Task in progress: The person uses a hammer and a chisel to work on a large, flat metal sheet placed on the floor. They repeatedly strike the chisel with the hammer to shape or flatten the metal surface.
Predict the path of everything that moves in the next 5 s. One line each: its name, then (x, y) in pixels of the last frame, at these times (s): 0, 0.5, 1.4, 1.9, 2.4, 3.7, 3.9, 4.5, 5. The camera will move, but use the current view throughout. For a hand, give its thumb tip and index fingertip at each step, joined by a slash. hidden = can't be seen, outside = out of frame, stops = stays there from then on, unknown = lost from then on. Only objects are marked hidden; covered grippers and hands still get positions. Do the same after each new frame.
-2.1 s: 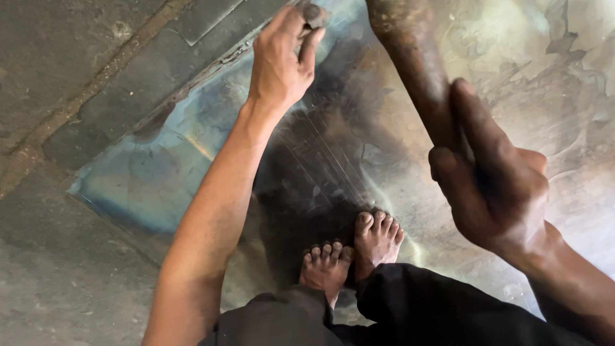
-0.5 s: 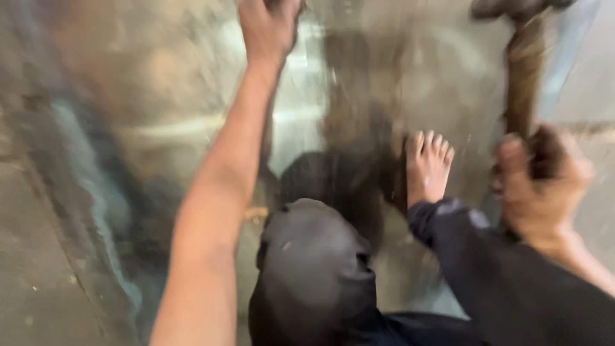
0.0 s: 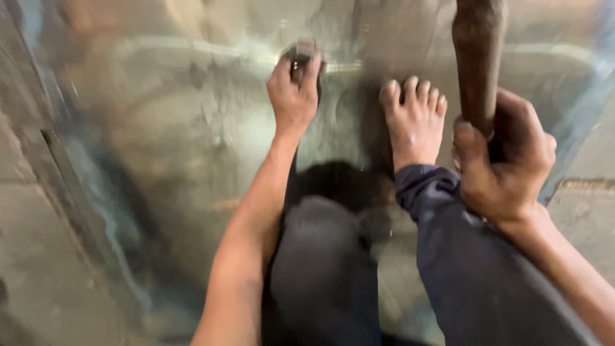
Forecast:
ball-peen hammer with wooden handle: (478, 67) (469, 50) (451, 81) (387, 29) (536, 118) (519, 142) (507, 140) (515, 165) (561, 184)
short pointed steel chisel: (304, 55) (325, 58) (306, 20) (330, 16) (472, 7) (436, 51) (438, 50) (448, 47) (451, 57)
left hand: (316, 58)/(310, 50) (330, 67)/(328, 56) (314, 23)/(310, 14) (329, 25)/(326, 13) (475, 12)/outside (440, 62)/(443, 50) (442, 60)/(445, 48) (451, 64)/(462, 48) (448, 70)/(458, 56)
right hand: (470, 130)/(492, 100) (484, 119)/(509, 45) (473, 140)/(480, 91) (415, 85)/(410, 11) (517, 162)/(552, 128) (505, 187)/(538, 154) (495, 187)/(528, 151) (504, 202)/(544, 178) (533, 207)/(577, 179)

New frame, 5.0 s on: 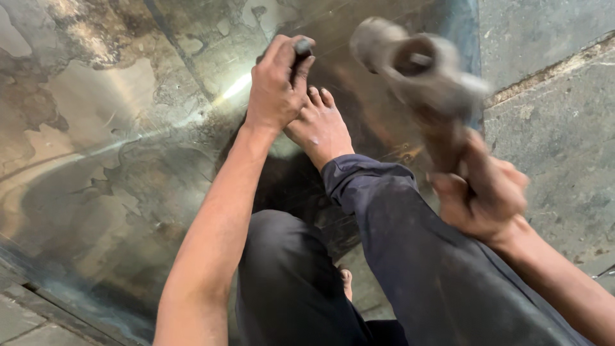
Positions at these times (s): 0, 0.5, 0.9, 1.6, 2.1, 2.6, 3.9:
ball-peen hammer with wooden handle: (440, 130) (435, 89) (437, 91) (425, 71) outside outside outside
short pointed steel chisel: (303, 48) outside outside outside (134, 172) (136, 150) outside
left hand: (309, 60)/(308, 45) (297, 5)/(292, 2) (323, 2)/outside (242, 8)/outside (131, 175)/(129, 171) (127, 151)/(132, 145) outside
right hand: (431, 161)/(446, 123) (436, 143)/(456, 99) (437, 143)/(458, 99) (423, 119)/(440, 74) (327, 41)/outside outside outside

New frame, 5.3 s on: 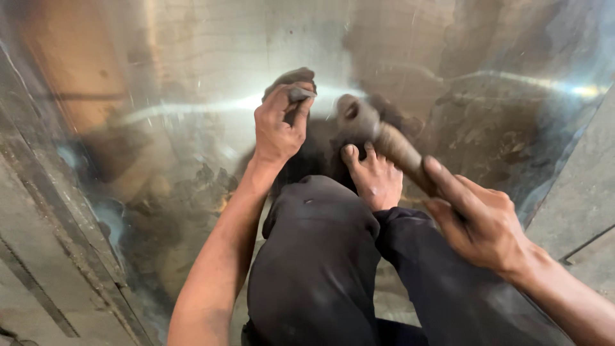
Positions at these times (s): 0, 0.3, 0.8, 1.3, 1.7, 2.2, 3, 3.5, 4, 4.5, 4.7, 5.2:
ball-peen hammer with wooden handle: (399, 151) (384, 125) (449, 196) (533, 208) (518, 175) (462, 74) (297, 52) outside outside outside outside outside
short pointed steel chisel: (301, 93) (303, 97) (470, 75) (479, 97) (448, 53) outside (258, 6) outside outside outside outside outside
left hand: (307, 95)/(305, 87) (311, 97)/(308, 85) (469, 87)/(473, 77) (465, 102)/(484, 94) (436, 76)/(445, 61) outside (263, 12)/outside outside outside outside outside outside
right hand: (428, 198)/(432, 156) (410, 177)/(410, 132) (443, 234)/(465, 207) (506, 243)/(550, 217) (491, 212)/(533, 183) (460, 119)/(485, 79) (351, 59)/outside (422, 43)/outside outside outside outside outside

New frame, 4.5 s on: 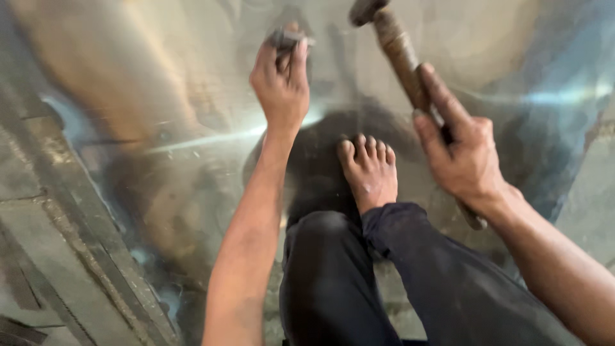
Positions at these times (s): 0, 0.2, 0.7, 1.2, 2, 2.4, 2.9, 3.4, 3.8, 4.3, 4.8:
ball-peen hammer with wooden handle: (407, 72) (441, 79) (423, 85) (402, 94) (307, 138) (346, 106) (331, 114) (304, 95) (343, 113) (327, 184) (350, 80)
short pointed steel chisel: (291, 38) (318, 19) (336, 23) (236, 115) (242, 106) (211, 98) (236, 85) (237, 86) (240, 111) (214, 116) (190, 120)
left hand: (299, 41)/(294, 35) (327, 24)/(325, 15) (340, 29)/(336, 17) (244, 114)/(234, 103) (252, 108)/(237, 99) (222, 99)/(213, 90) (242, 89)/(234, 78) (245, 91)/(235, 82) (249, 113)/(239, 104) (264, 122)/(247, 106) (187, 119)/(180, 112)
right hand: (424, 122)/(434, 71) (444, 122)/(461, 72) (419, 112)/(428, 52) (418, 137)/(422, 90) (358, 184)/(341, 142) (369, 143)/(361, 96) (369, 157)/(357, 112) (335, 135)/(320, 84) (369, 150)/(362, 105) (341, 186)/(321, 154) (374, 116)/(368, 73)

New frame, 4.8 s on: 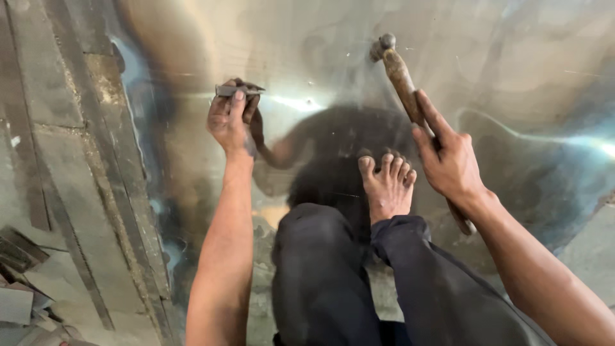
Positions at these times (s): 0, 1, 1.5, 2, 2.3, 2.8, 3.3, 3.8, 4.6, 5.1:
ball-peen hammer with wooden handle: (406, 94) (279, 50) (209, 67) (192, 83) (231, 35) (212, 50) (245, 8) (233, 7) outside outside
short pointed steel chisel: (238, 91) (177, 73) (181, 78) (184, 83) (161, 58) (177, 56) (128, 35) (133, 4) (121, 8) outside
left hand: (237, 90)/(231, 80) (181, 70)/(175, 64) (188, 79)/(182, 73) (192, 88)/(178, 67) (164, 62)/(157, 50) (186, 59)/(179, 52) (135, 30)/(130, 25) outside (127, 8)/(118, 1) (135, 5)/outside
right hand: (418, 133)/(425, 93) (309, 99)/(297, 39) (260, 100)/(216, 59) (248, 100)/(206, 66) (272, 68)/(240, 23) (263, 86)/(222, 39) (286, 49)/outside (282, 50)/outside (256, 13)/outside (133, 17)/outside

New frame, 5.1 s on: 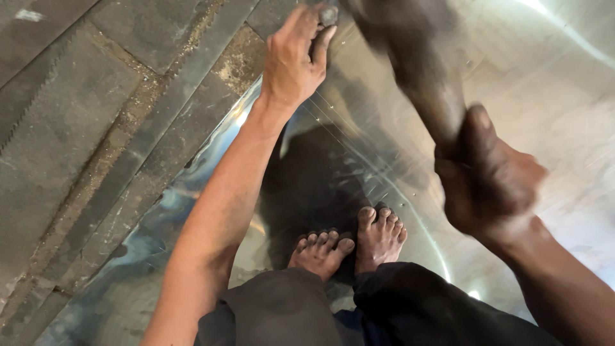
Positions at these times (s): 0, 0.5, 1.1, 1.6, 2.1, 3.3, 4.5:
ball-peen hammer with wooden handle: (432, 91) (433, 78) (383, 41) (389, 111) (337, 127) (335, 133) (319, 183)
short pointed steel chisel: (328, 17) outside outside (225, 101) (227, 92) (231, 111) (255, 130)
left hand: (330, 29)/(327, 12) (305, 2)/outside (322, 1)/outside (228, 99)/(221, 87) (236, 96)/(228, 86) (242, 112)/(235, 103) (257, 137)/(251, 129)
right hand: (423, 122)/(444, 59) (443, 134)/(457, 84) (404, 98)/(411, 40) (402, 152)/(407, 104) (366, 171)/(358, 125) (367, 175)/(358, 133) (342, 206)/(327, 173)

